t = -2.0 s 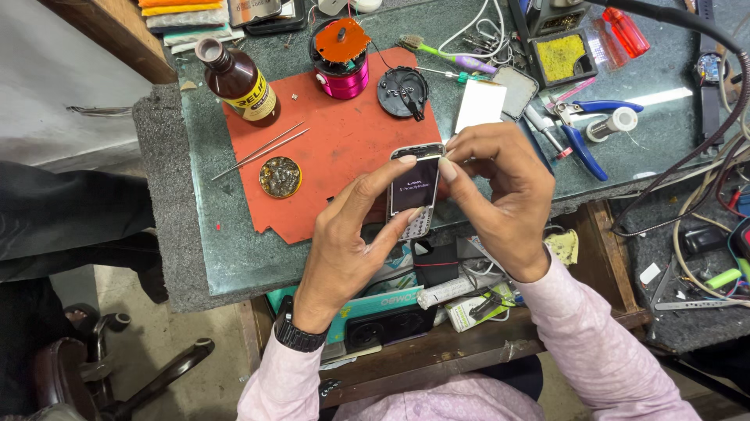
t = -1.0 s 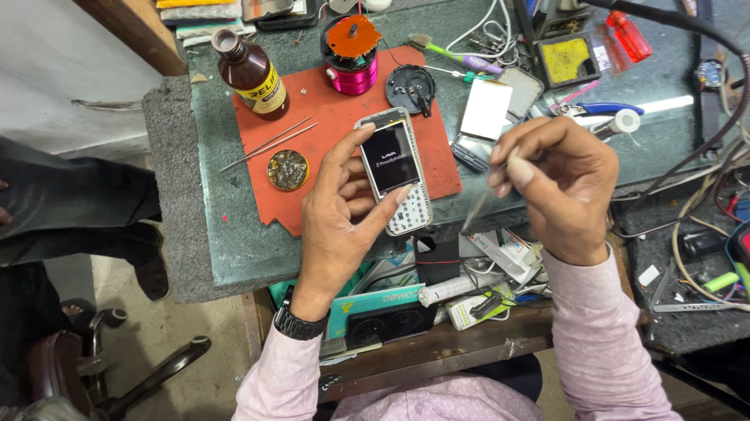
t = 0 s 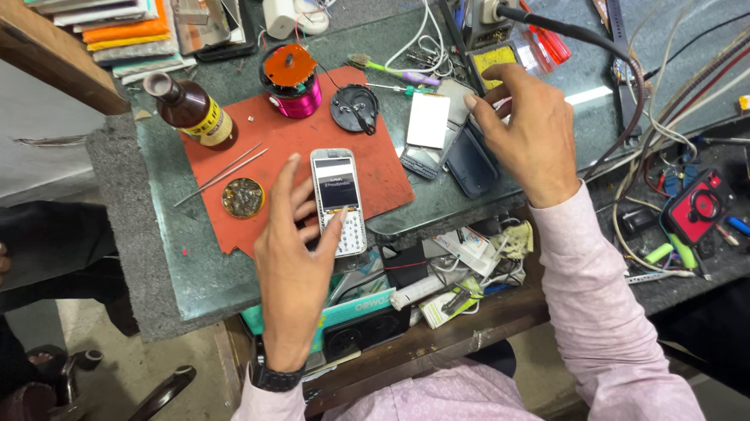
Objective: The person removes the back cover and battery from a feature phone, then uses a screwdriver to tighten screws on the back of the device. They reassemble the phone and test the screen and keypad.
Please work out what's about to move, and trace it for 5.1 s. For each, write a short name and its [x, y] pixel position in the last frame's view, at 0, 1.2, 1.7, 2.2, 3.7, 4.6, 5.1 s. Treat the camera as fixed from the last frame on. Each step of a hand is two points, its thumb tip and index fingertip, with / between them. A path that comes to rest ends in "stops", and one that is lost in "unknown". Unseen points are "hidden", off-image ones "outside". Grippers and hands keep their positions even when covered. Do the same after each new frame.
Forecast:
white feature phone body: [339, 201] [338, 207] [338, 207] [338, 207] [371, 261] [347, 273] [346, 274]
dark blue phone front housing with keypad: [445, 126] [459, 114] [326, 287] [298, 294] [325, 290] [346, 285] [346, 290]
left hand: [342, 215]/[292, 156] [330, 248]/[287, 207] [348, 318]/[282, 249] [258, 314]/[289, 258] [299, 298]/[333, 252] [328, 300]/[337, 243] [330, 306]/[335, 243]
right hand: [471, 104]/[486, 80] [491, 71]/[490, 43] [381, 264]/[367, 230] [376, 258]/[378, 226] [391, 288]/[372, 247] [370, 303]/[350, 245] [368, 312]/[357, 243]

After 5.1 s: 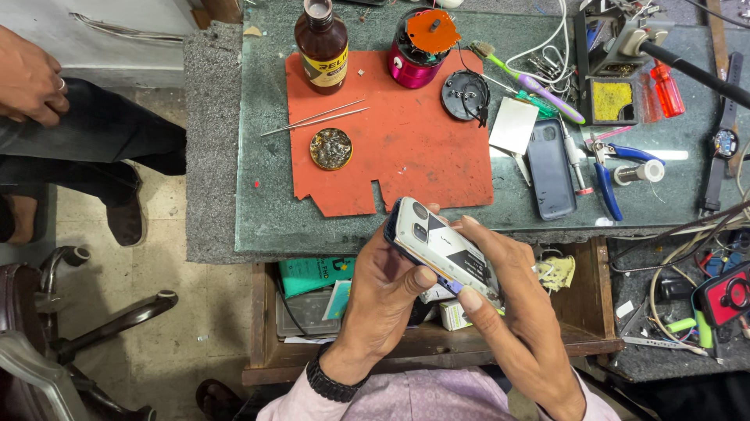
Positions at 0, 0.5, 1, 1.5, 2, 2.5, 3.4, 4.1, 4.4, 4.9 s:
white feature phone body: [445, 250] [438, 249] [440, 250] [439, 249] [446, 252] [448, 261] [433, 227] [434, 210] [438, 211] [462, 216]
dark blue phone front housing with keypad: [427, 264] [427, 264] [430, 261] [435, 256] [441, 259] [445, 267] [433, 235] [434, 220] [438, 220] [463, 216]
left hand: [428, 276]/[425, 215] [437, 281]/[431, 211] [435, 264]/[429, 207] [435, 247]/[405, 205] [445, 254]/[412, 221] [452, 282]/[442, 255] [398, 242]/[403, 217] [423, 229]/[422, 212] [427, 227]/[428, 214] [455, 272]/[458, 206]
right hand: [463, 293]/[469, 223] [449, 296]/[448, 237] [441, 293]/[442, 233] [456, 279]/[460, 238] [469, 272]/[474, 244] [478, 273]/[479, 246] [465, 240]/[465, 221] [441, 227]/[447, 205] [441, 225]/[448, 204] [483, 196]/[462, 195]

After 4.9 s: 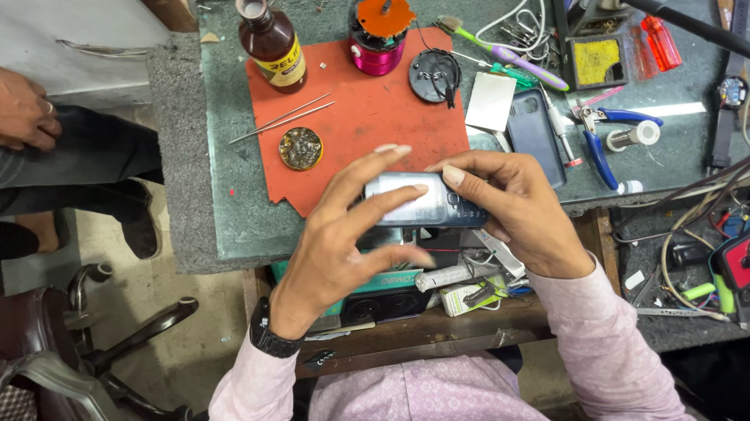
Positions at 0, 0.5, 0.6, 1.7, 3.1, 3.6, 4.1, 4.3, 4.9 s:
white feature phone body: [429, 200] [439, 208] [439, 210] [418, 193] [433, 189] [444, 195] [425, 213] [393, 214] [403, 193]
dark blue phone front housing with keypad: [429, 200] [439, 208] [439, 210] [418, 190] [433, 187] [444, 195] [425, 213] [393, 214] [403, 191]
left hand: [420, 260]/[413, 192] [412, 242]/[396, 169] [407, 240]/[413, 187] [390, 200]/[395, 179] [418, 197]/[424, 177] [421, 204]/[430, 181] [424, 228]/[420, 199] [385, 212]/[380, 205] [394, 202]/[394, 184]
right hand: [453, 176]/[434, 176] [467, 189]/[449, 180] [468, 190]/[449, 184] [443, 198]/[435, 176] [439, 195]/[441, 177] [468, 196]/[461, 177] [456, 206]/[438, 190] [422, 225]/[419, 193] [423, 198]/[411, 177]

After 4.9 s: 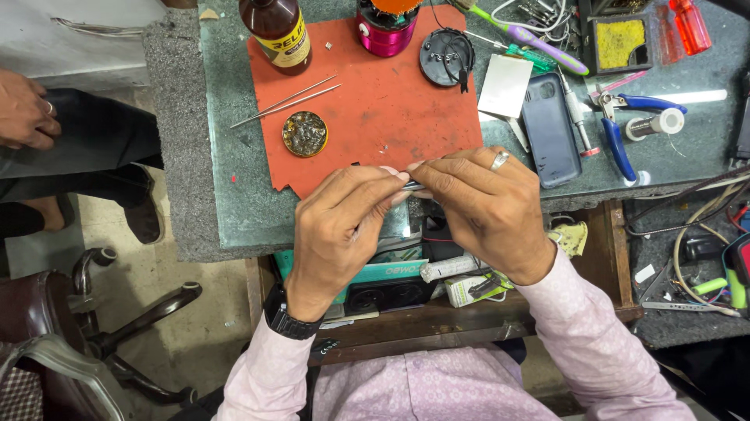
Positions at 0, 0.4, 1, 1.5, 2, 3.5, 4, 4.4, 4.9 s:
white feature phone body: [410, 185] [424, 180] [417, 188] [435, 182] [400, 137] [393, 141] [394, 146] [398, 150] [413, 146]
dark blue phone front housing with keypad: [410, 182] [426, 175] [419, 189] [439, 182] [403, 136] [397, 139] [399, 144] [403, 148] hidden
left hand: [401, 194]/[401, 175] [399, 192]/[398, 178] [399, 224]/[387, 153] [447, 215]/[440, 153] [426, 178]/[378, 97] [417, 181]/[386, 107] [417, 183]/[392, 106] [388, 162]/[392, 105] [427, 177]/[418, 115]
right hand: [431, 189]/[419, 167] [450, 188]/[449, 170] [483, 183]/[483, 185] [496, 146]/[529, 123] [484, 156]/[493, 139] [490, 155]/[493, 145] [491, 156]/[495, 146] [493, 157]/[496, 146] [539, 142]/[549, 135]

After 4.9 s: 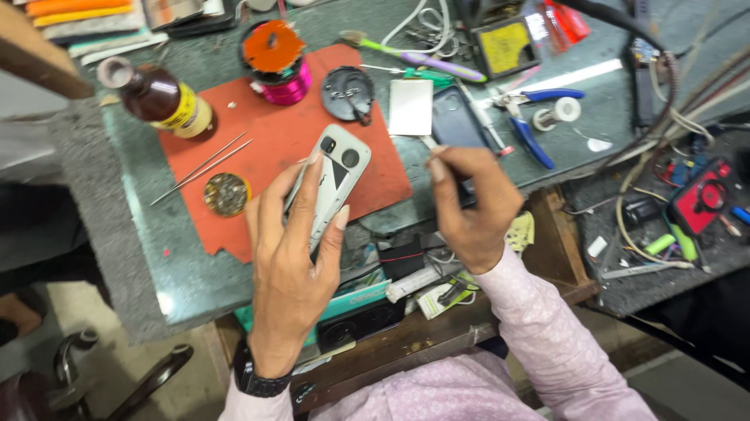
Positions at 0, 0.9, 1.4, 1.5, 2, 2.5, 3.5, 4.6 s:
silver precision screwdriver with red cap: [483, 119] [492, 113] [430, 174] [409, 179] [563, 157] [527, 161] [422, 191] [404, 171]
left hand: [342, 215]/[314, 161] [332, 219]/[278, 164] [304, 221]/[289, 171] [308, 220]/[288, 172] [310, 216]/[310, 190] [315, 217]/[311, 192] [350, 221]/[343, 209] [343, 211]/[312, 166]
right hand: [441, 158]/[446, 151] [512, 138]/[518, 122] [435, 179]/[444, 163] [392, 185]/[391, 160] [531, 151]/[600, 126] [506, 161]/[559, 134] [402, 197]/[450, 161] [396, 173]/[407, 136]

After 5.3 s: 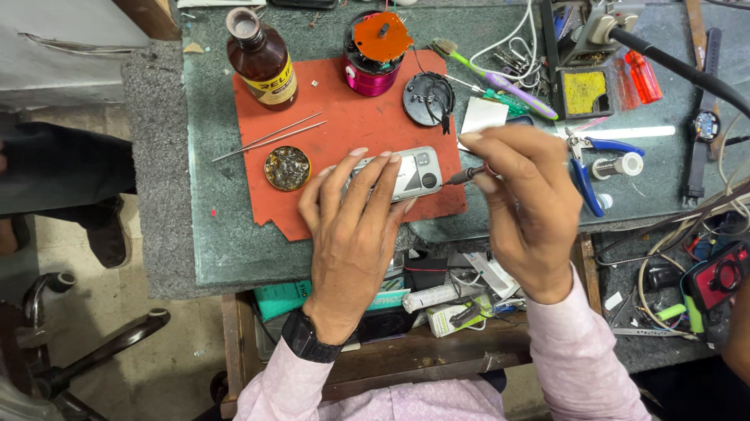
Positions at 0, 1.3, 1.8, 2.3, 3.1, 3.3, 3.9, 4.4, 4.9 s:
white feature phone body: [386, 177] [392, 174] [391, 174] [391, 174] [402, 182] stops
silver precision screwdriver with red cap: [471, 174] [488, 177] [475, 182] [482, 179] [515, 184] [662, 192] [606, 217] [547, 198] [491, 201]
left hand: [406, 205]/[394, 160] [404, 199]/[404, 162] [399, 199]/[402, 161] [398, 200]/[402, 159] [409, 204]/[382, 140] [417, 209]/[390, 143] [426, 212]/[400, 152] [428, 225]/[414, 194] [415, 221]/[414, 205]
right hand: [488, 180]/[485, 154] [472, 183]/[494, 157] [476, 183]/[492, 163] [474, 186]/[491, 154] [499, 186]/[535, 151] [617, 178]/[704, 182] [586, 219]/[651, 205] [530, 205]/[594, 172] [473, 205]/[535, 170]

